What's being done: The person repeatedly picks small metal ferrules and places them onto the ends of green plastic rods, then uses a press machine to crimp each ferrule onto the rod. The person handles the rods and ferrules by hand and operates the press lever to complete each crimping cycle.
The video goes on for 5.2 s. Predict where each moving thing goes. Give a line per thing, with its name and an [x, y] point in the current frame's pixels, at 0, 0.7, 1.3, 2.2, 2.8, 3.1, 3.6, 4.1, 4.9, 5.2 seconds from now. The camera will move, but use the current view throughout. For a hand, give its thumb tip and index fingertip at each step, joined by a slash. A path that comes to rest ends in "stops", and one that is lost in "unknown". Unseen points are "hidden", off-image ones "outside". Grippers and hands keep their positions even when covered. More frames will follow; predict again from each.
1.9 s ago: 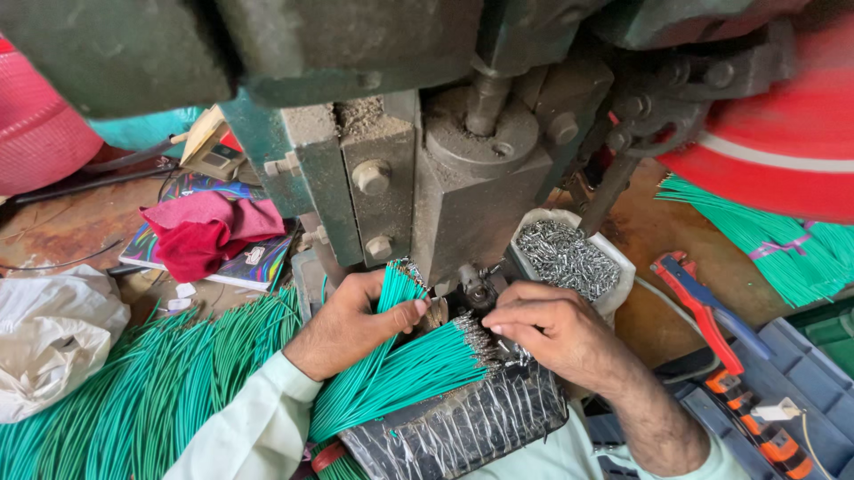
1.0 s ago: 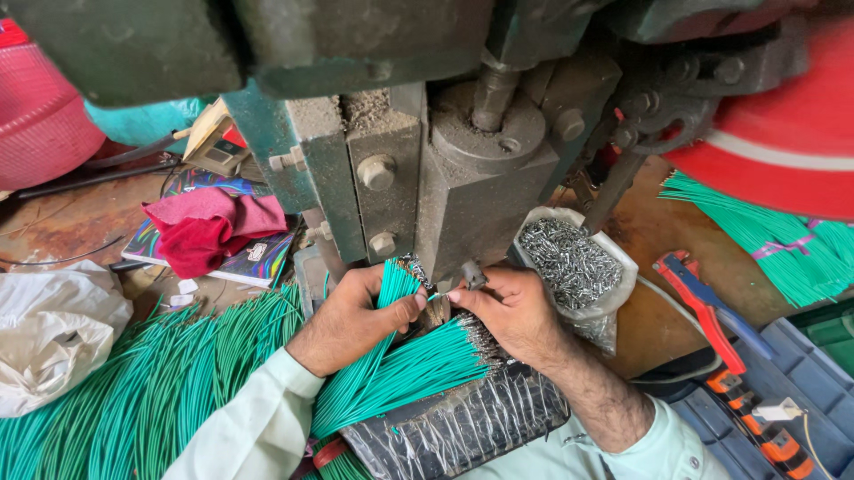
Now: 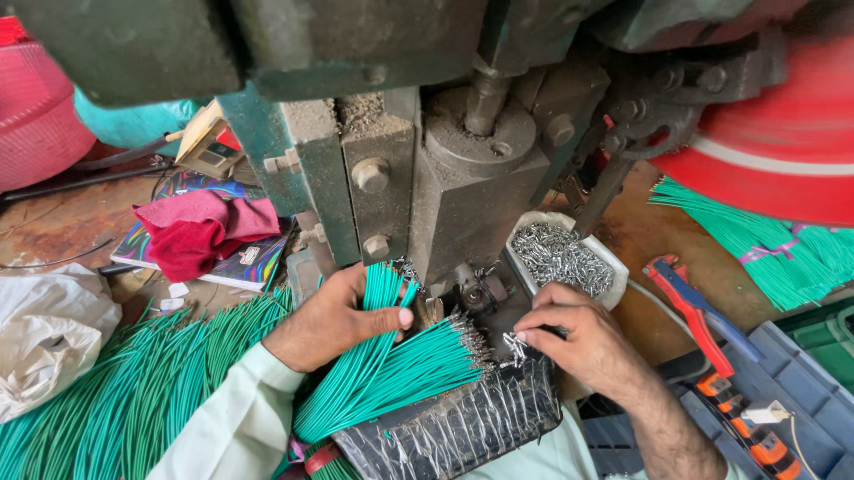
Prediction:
right hand: [522, 335]/[520, 326] [458, 295]/[449, 292] [447, 300]/[451, 299] [504, 307]/[497, 300] [450, 300]/[452, 301] [448, 301]/[449, 301] [511, 331]/[511, 325] [479, 289]/[467, 275] [454, 293]/[450, 292] [448, 297]/[450, 297]

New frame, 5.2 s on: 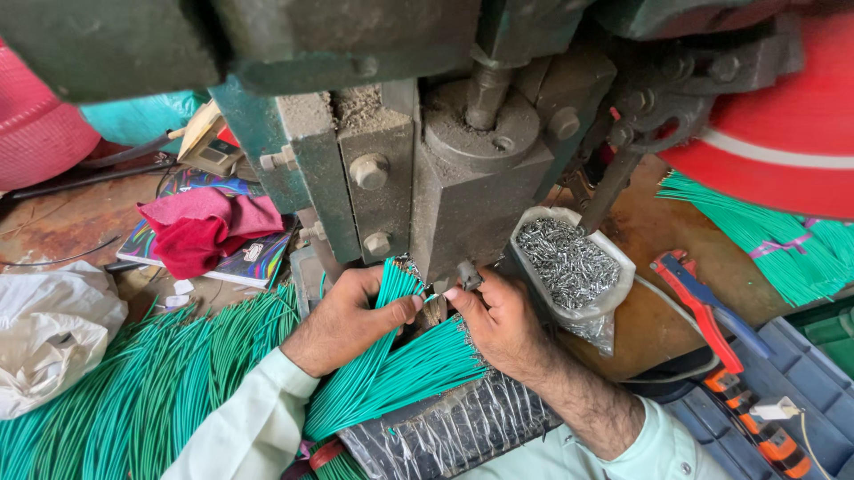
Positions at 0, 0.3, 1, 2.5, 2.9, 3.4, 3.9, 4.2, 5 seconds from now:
right hand: [451, 292]/[453, 292] [449, 292]/[450, 287] [452, 294]/[448, 284] [456, 293]/[454, 289] [515, 320]/[505, 309] [520, 338]/[534, 334] [464, 293]/[456, 285] [453, 295]/[455, 296] [513, 336]/[512, 329]

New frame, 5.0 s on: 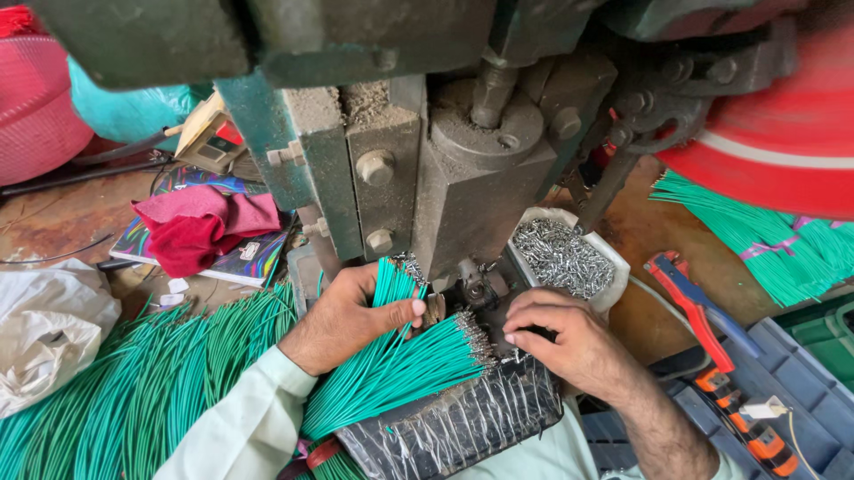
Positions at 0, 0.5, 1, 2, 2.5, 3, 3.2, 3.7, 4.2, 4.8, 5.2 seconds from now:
right hand: [511, 337]/[510, 331] [457, 292]/[453, 290] [457, 289]/[451, 284] [486, 295]/[476, 288] [452, 296]/[450, 293] [478, 316]/[466, 307] [524, 333]/[517, 325] [470, 294]/[462, 286] [454, 297]/[448, 291] [508, 344]/[506, 336] [476, 288]/[467, 281]

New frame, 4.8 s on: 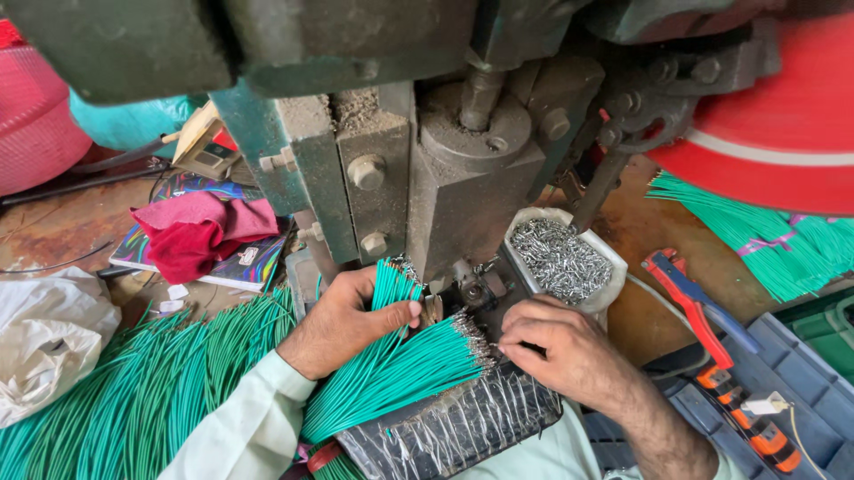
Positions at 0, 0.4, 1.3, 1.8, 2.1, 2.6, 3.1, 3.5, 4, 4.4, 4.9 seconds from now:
right hand: [505, 345]/[503, 337] [473, 290]/[463, 282] [455, 307]/[447, 303] [568, 268]/[563, 254] [557, 277]/[553, 271] [521, 348]/[525, 340] [526, 305]/[520, 299] [516, 313]/[514, 307] [454, 296]/[451, 295] [452, 298]/[450, 295] [509, 322]/[505, 309]

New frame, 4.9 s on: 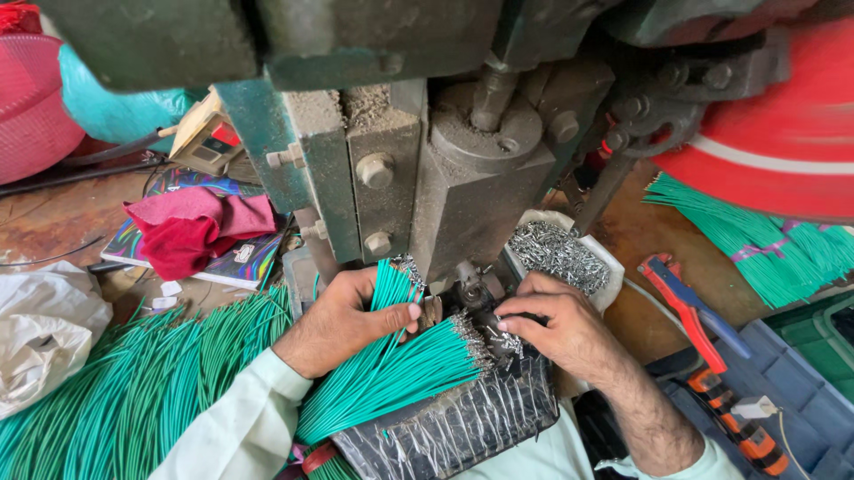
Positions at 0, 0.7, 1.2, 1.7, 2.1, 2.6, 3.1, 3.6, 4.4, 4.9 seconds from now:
right hand: [506, 324]/[502, 311] [448, 298]/[449, 300] [461, 307]/[454, 299] [499, 323]/[493, 316] [456, 296]/[451, 296] [447, 297]/[445, 294] [474, 321]/[467, 311] [510, 332]/[507, 325] [448, 297]/[447, 294] [525, 326]/[522, 311]

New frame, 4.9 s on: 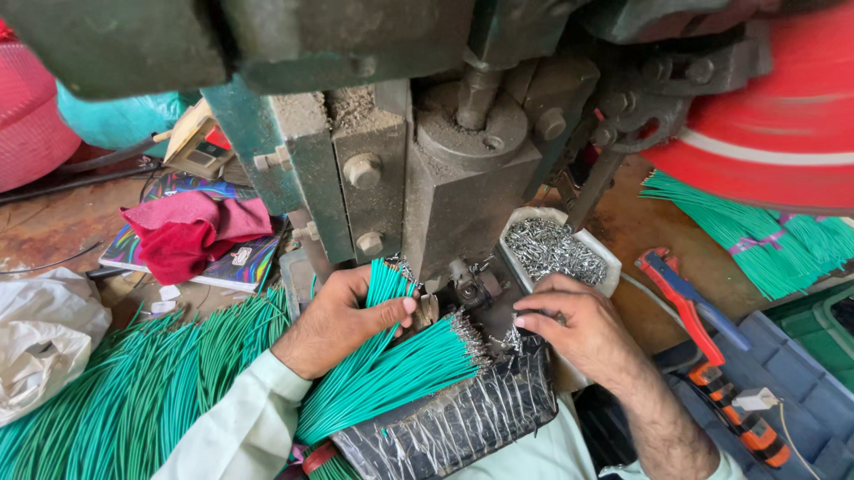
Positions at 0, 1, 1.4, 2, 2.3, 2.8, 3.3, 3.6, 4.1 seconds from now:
left hand: [410, 306]/[410, 308] [408, 303]/[403, 316] [419, 325]/[413, 309] [409, 305]/[407, 310] stops
right hand: [522, 322]/[519, 308] [444, 296]/[444, 296] [488, 319]/[476, 313] [475, 294]/[465, 287] [445, 297]/[446, 298] [456, 311]/[446, 303] [496, 307]/[490, 302] [459, 295]/[448, 289] [444, 295]/[445, 295]

